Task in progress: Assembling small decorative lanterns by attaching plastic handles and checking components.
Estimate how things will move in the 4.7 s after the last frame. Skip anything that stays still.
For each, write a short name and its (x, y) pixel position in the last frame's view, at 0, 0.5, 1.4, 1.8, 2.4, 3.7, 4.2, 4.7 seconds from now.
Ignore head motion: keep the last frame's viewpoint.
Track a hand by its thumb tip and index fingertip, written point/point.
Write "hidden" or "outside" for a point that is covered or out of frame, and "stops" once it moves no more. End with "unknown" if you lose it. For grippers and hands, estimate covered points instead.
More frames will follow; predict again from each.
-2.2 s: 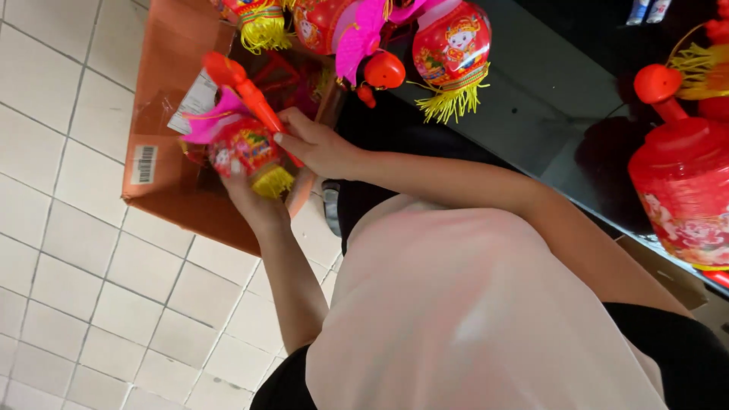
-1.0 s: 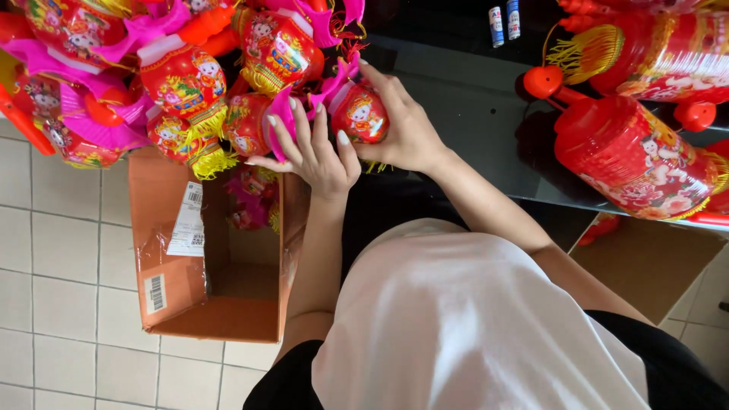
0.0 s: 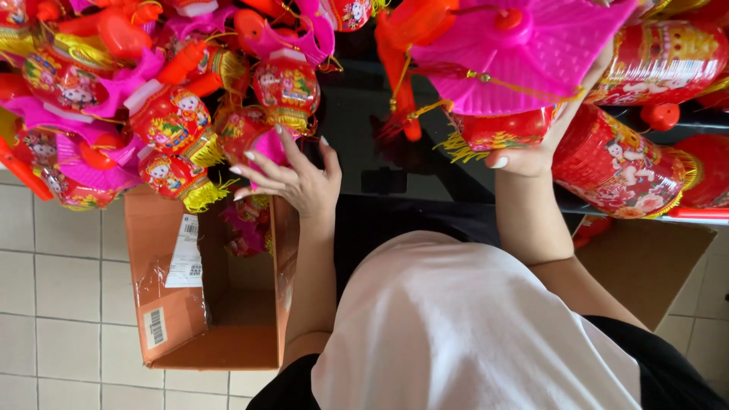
small red lantern with pink roof: (507, 85) (501, 96) (474, 88) (506, 98) (490, 53) (424, 57) (421, 52) (422, 42)
red plastic lantern handle: (399, 80) (427, 89) (438, 72) (465, 27) (398, 53) (400, 109) (398, 105) (385, 63)
left hand: (319, 140)/(280, 127) (351, 162)/(300, 159) (468, 134)/(480, 127) (443, 93)/(429, 39) (418, 41)/(425, 42) (421, 96)/(419, 77) (418, 90)/(409, 76) (442, 79)/(418, 58)
right hand: (449, 148)/(516, 46) (452, 154)/(594, 100) (441, 122)/(554, 109) (465, 133)/(549, 76) (551, 75)/(495, 29) (469, 83)/(471, 54) (464, 91)/(497, 58) (457, 89)/(481, 77)

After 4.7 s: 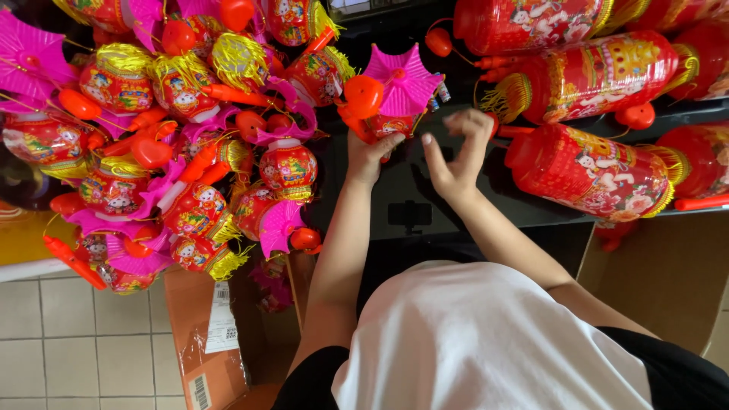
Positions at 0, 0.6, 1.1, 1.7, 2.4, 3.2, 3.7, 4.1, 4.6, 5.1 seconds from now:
small red lantern with pink roof: (393, 100) (389, 108) (417, 143) (411, 173) (380, 141) stops
red plastic lantern handle: (360, 128) (389, 145) (475, 119) (476, 95) (452, 125) (449, 129) (447, 133) stops
left hand: (412, 131)/(387, 118) (418, 146)/(358, 129) (392, 188)/(333, 127) (360, 201)/(393, 137) (378, 167)/(371, 128) (348, 152)/(372, 122) (347, 149)/(379, 127) stops
right hand: (421, 140)/(439, 127) (378, 158)/(395, 142) (470, 136)/(473, 110) (477, 104)/(470, 78) (457, 113)/(452, 95) (451, 119)/(432, 109) (446, 122)/(428, 113) (448, 121)/(428, 120) (443, 126)/(427, 125) (443, 125)/(429, 125)

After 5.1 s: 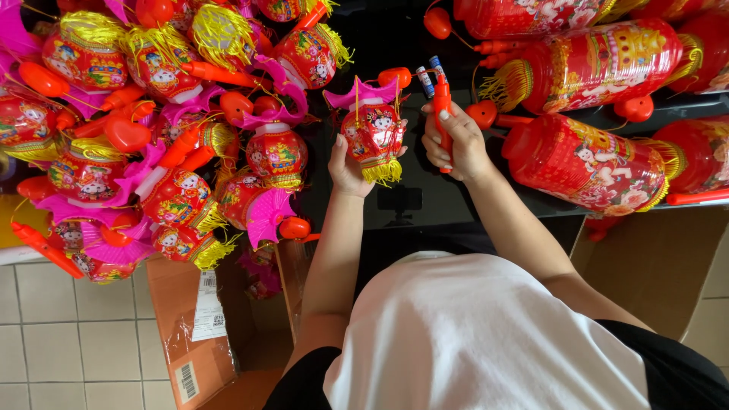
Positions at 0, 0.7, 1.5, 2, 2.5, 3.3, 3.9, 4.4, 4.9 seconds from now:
small red lantern with pink roof: (371, 130) (371, 131) (383, 133) (387, 134) (408, 158) (359, 133) (347, 98) stops
red plastic lantern handle: (443, 122) (442, 122) (431, 117) (432, 124) (465, 137) (443, 128) (453, 114) (435, 121) (426, 120)
left hand: (336, 135)/(370, 112) (337, 135)/(370, 112) (362, 135)/(376, 110) (381, 139)/(379, 112) (366, 131)/(390, 108) (376, 141)/(320, 121) (428, 102)/(440, 89) (431, 108)/(447, 95) (417, 111)/(426, 94)
right hand: (441, 110)/(426, 109) (439, 113)/(423, 107) (437, 116)/(423, 100) (430, 129)/(426, 100) (467, 182)/(463, 169) (446, 120)/(438, 104) (455, 113)/(435, 109) (437, 123)/(423, 142) (424, 137)/(428, 127)

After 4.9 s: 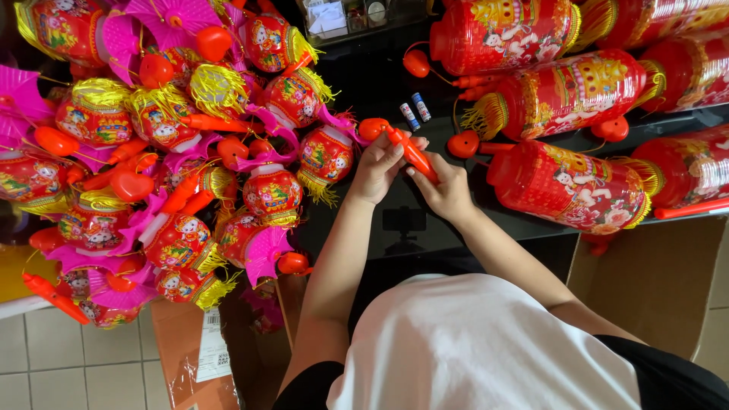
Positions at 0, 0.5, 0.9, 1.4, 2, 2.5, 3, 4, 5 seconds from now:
red plastic lantern handle: (412, 155) (415, 154) (414, 153) (408, 151) (409, 150) (410, 150) (409, 150) (398, 154) (395, 158)
left hand: (402, 147)/(410, 131) (394, 148)/(401, 129) (391, 148)/(395, 130) (387, 148)/(391, 131) (384, 148)/(387, 133) (386, 150)/(387, 135) (387, 150)/(387, 135) (402, 148)/(389, 149) (394, 144)/(393, 148)
right hand: (412, 171)/(414, 160) (421, 165)/(427, 151) (435, 161)/(435, 174) (444, 155)/(439, 180) (435, 161)/(436, 161) (433, 162)/(433, 149) (429, 162)/(433, 148) (429, 145)/(417, 133) (406, 119)/(411, 92)

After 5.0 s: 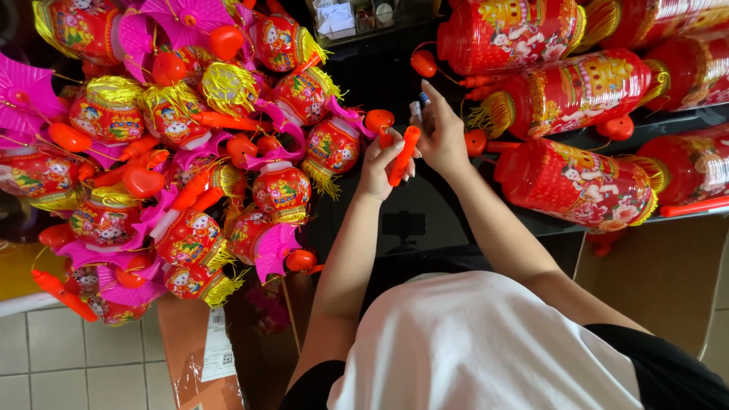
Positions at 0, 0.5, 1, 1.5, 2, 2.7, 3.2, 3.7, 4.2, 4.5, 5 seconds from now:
red plastic lantern handle: (403, 156) (405, 157) (405, 159) (402, 158) (402, 159) (401, 158) (401, 161) (406, 158) (430, 161) (418, 154) (421, 154)
blue and white AA battery: (416, 113) (435, 119) (424, 130) hidden hidden hidden hidden hidden hidden hidden hidden
blue and white AA battery: (425, 100) (425, 100) (425, 100) (426, 100) (421, 89) (425, 111) (419, 132) (419, 132) (442, 149) hidden hidden
left hand: (403, 142)/(401, 146) (404, 143)/(401, 147) (407, 146)/(403, 152) (401, 146)/(399, 151) (400, 145)/(400, 151) (399, 145)/(397, 153) (400, 147)/(398, 155) (402, 142)/(402, 147) (406, 143)/(417, 129) (412, 150)/(417, 130) (415, 141)/(410, 121)
right hand: (414, 118)/(419, 91) (432, 118)/(448, 102) (421, 130)/(429, 119) (421, 109)/(426, 83) (429, 98)/(414, 76) (431, 118)/(433, 103) (423, 134)/(439, 108) (405, 155)/(405, 141) (427, 161)/(430, 142) (413, 163)/(419, 144) (413, 162)/(425, 147)

